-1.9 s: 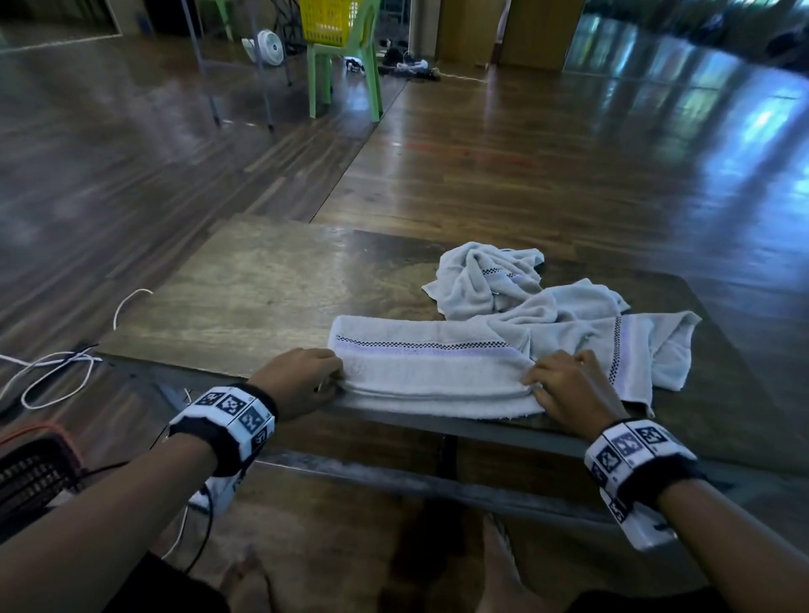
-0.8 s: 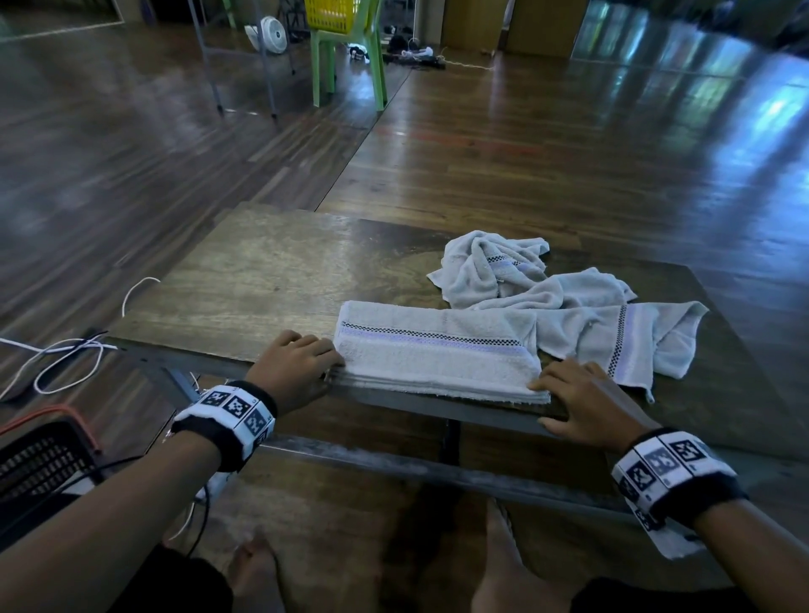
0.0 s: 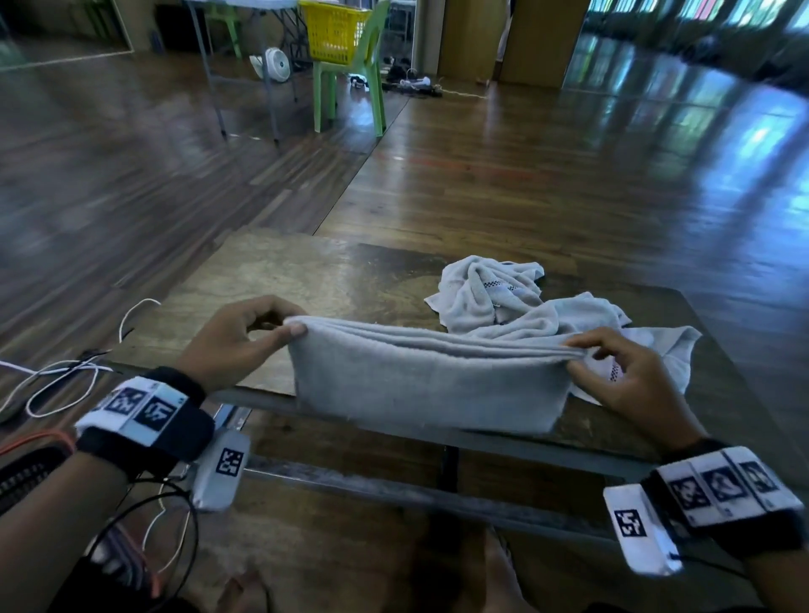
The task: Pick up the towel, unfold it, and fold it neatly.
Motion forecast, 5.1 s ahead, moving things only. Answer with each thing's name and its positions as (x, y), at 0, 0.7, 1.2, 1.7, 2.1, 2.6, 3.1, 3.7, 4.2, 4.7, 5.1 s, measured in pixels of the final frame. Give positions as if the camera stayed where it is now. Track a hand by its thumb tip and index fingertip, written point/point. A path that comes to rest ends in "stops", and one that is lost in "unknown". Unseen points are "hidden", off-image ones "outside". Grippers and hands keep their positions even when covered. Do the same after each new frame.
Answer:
white towel with checkered stripe: (430, 375) (422, 394) (412, 386) (352, 370) (357, 370) (378, 362) (388, 373) (370, 369) (378, 381) (444, 417) (450, 410)
left hand: (302, 328)/(306, 327) (317, 319)/(323, 311) (404, 375)/(391, 342) (393, 376)/(395, 364) (443, 474)/(444, 428) (445, 410)/(436, 397) (379, 369)/(376, 370) (316, 354)/(308, 364) (317, 355)/(314, 360) (393, 359)/(392, 360) (401, 358)/(400, 351)
right hand: (571, 365)/(561, 347) (522, 348)/(521, 349) (428, 388)/(437, 356) (462, 349)/(463, 342) (461, 353)/(457, 347) (482, 328)/(479, 321) (473, 334)/(462, 314) (371, 305)/(375, 305) (387, 328)/(378, 324) (480, 373)/(473, 365) (481, 365)/(480, 355)

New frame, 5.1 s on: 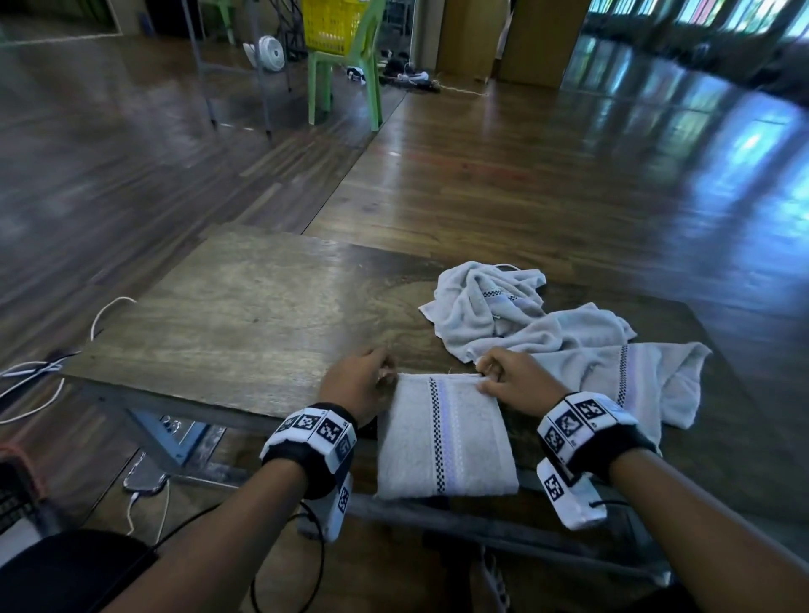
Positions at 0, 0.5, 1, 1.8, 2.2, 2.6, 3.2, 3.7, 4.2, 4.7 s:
left hand: (393, 375)/(392, 367) (404, 380)/(408, 381) (405, 378)/(406, 378) (390, 374)/(390, 377) (389, 371)/(387, 371) (392, 372)/(395, 359) (407, 397)/(394, 361) (382, 395)/(370, 421) (393, 401)/(376, 420) (407, 407)/(400, 399)
right hand: (479, 384)/(479, 373) (478, 384)/(475, 370) (477, 386)/(475, 379) (471, 378)/(481, 374) (469, 369)/(474, 366) (464, 380)/(465, 374) (460, 398)/(469, 368) (494, 388)/(502, 416) (472, 414)/(490, 427) (494, 408)/(492, 408)

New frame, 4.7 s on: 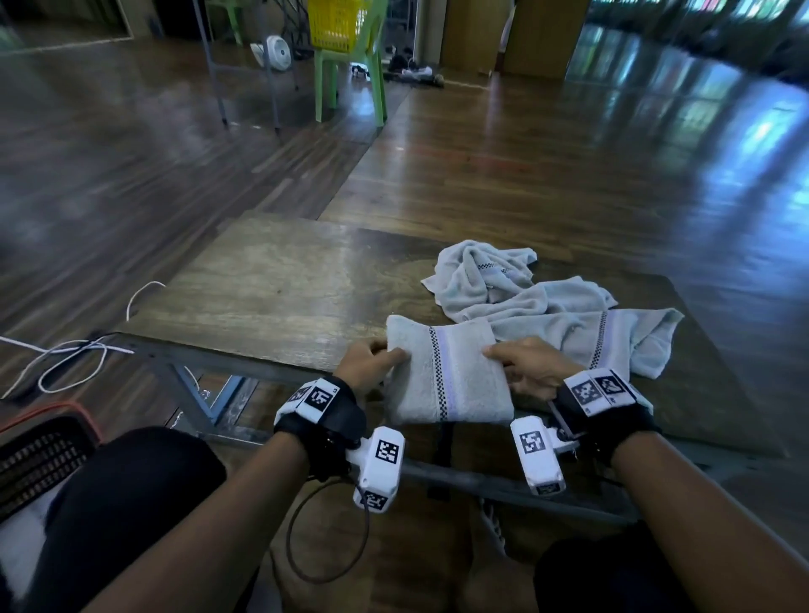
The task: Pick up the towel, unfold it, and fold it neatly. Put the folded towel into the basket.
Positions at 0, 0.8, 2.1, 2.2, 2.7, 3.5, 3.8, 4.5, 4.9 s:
white towel with checkered stripe: (446, 370) (159, 335) outside outside (22, 518) (34, 525) (39, 526) outside hidden
left hand: (409, 351)/(403, 348) (53, 297)/(71, 282) outside outside outside (20, 527)/outside (26, 524)/outside outside outside
right hand: (482, 353)/(481, 355) (270, 266)/(260, 267) (25, 501)/(43, 501) (35, 493)/(50, 493) (59, 483)/(68, 488) (59, 503)/(59, 475) (60, 507)/(65, 476) (1, 470)/(35, 466) (32, 324)/(77, 327)

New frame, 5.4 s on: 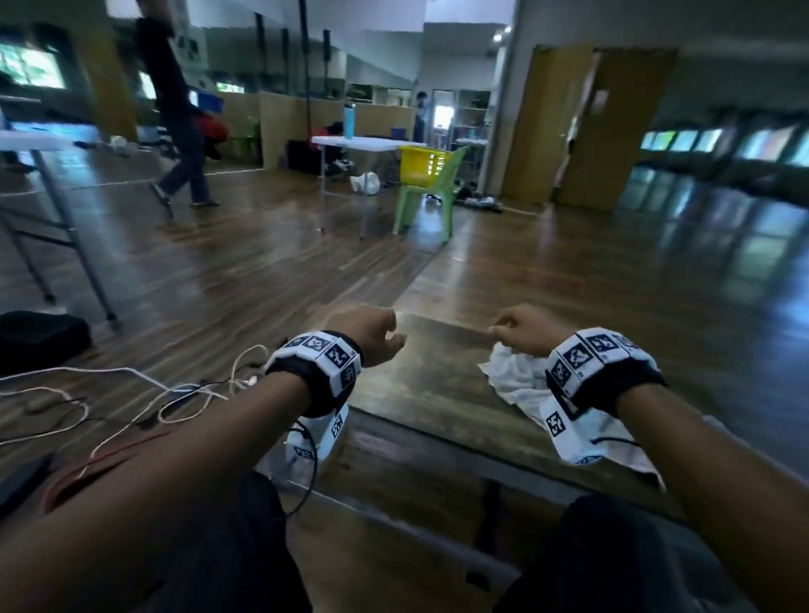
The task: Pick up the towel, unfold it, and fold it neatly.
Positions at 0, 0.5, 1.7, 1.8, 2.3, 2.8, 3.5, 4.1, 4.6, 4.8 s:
white towel with checkered stripe: (607, 436) (607, 436) (608, 427) (609, 423) (627, 423) (631, 431) (626, 408) (615, 326) (597, 239) (592, 224)
left hand: (407, 332)/(392, 326) (535, 403)/(519, 403) (584, 474)/(578, 470) (589, 468)/(583, 465) (591, 388)/(588, 392) (635, 415)/(621, 425) (613, 351)/(609, 357) (532, 199)/(526, 203) outside outside
right hand: (488, 331)/(494, 337) (618, 436)/(618, 444) (621, 509)/(621, 497) (628, 517)/(631, 504) (703, 441)/(701, 442) (651, 424)/(661, 439) (652, 419)/(652, 427) (788, 284)/(790, 295) outside outside

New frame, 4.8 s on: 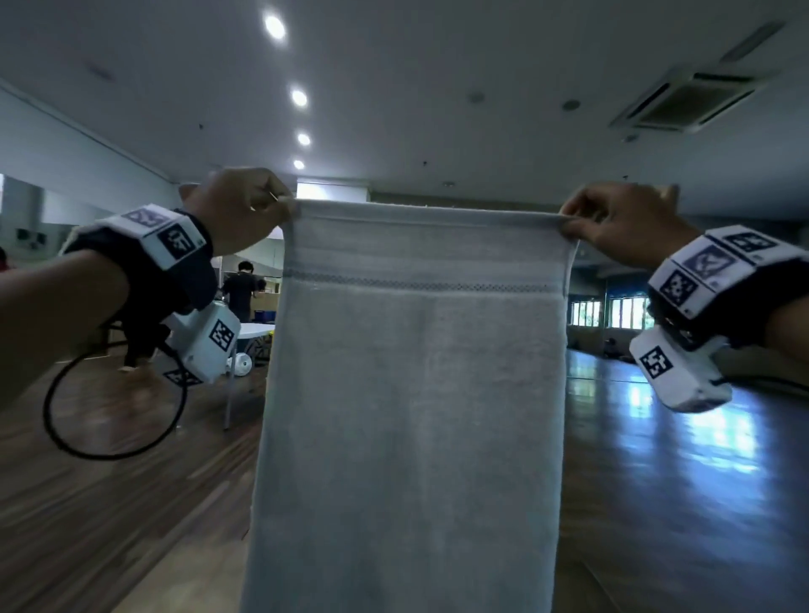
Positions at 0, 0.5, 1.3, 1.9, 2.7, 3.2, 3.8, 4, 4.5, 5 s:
white towel with checkered stripe: (415, 468) (388, 517) outside outside outside outside outside outside outside outside
left hand: (296, 199)/(289, 203) (289, 324)/(284, 326) outside outside outside outside (286, 583)/(290, 577) (287, 525)/(296, 523) (291, 551)/(296, 548) outside
right hand: (558, 218)/(563, 213) (486, 323)/(489, 328) outside outside outside outside outside/(518, 603) (519, 551)/(516, 536) (492, 563)/(483, 556) outside

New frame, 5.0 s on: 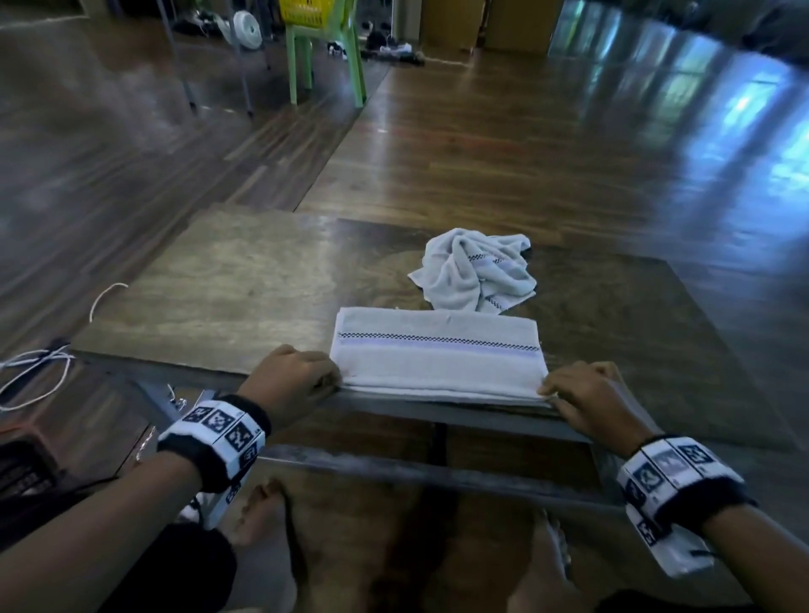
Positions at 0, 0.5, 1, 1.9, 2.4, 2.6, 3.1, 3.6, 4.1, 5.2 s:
white towel with checkered stripe: (437, 354) (443, 343) (443, 349) (447, 356) (442, 376) (442, 384) (454, 385) (453, 382) (442, 376) (430, 363)
left hand: (328, 396)/(331, 389) (332, 308)/(334, 309) (326, 381)/(336, 375) (323, 314)/(320, 315) (348, 313)/(350, 314) (351, 319)/(353, 320) (401, 328)/(402, 333) (393, 323)/(397, 322) (424, 356)/(433, 328) (392, 344)/(375, 335)
right hand: (557, 416)/(544, 401) (593, 333)/(579, 322) (559, 415)/(551, 401) (596, 350)/(589, 341) (553, 343)/(544, 342) (541, 345)/(532, 345) (500, 341)/(500, 344) (506, 331)/(504, 336) (471, 362)/(467, 336) (510, 358)/(498, 341)

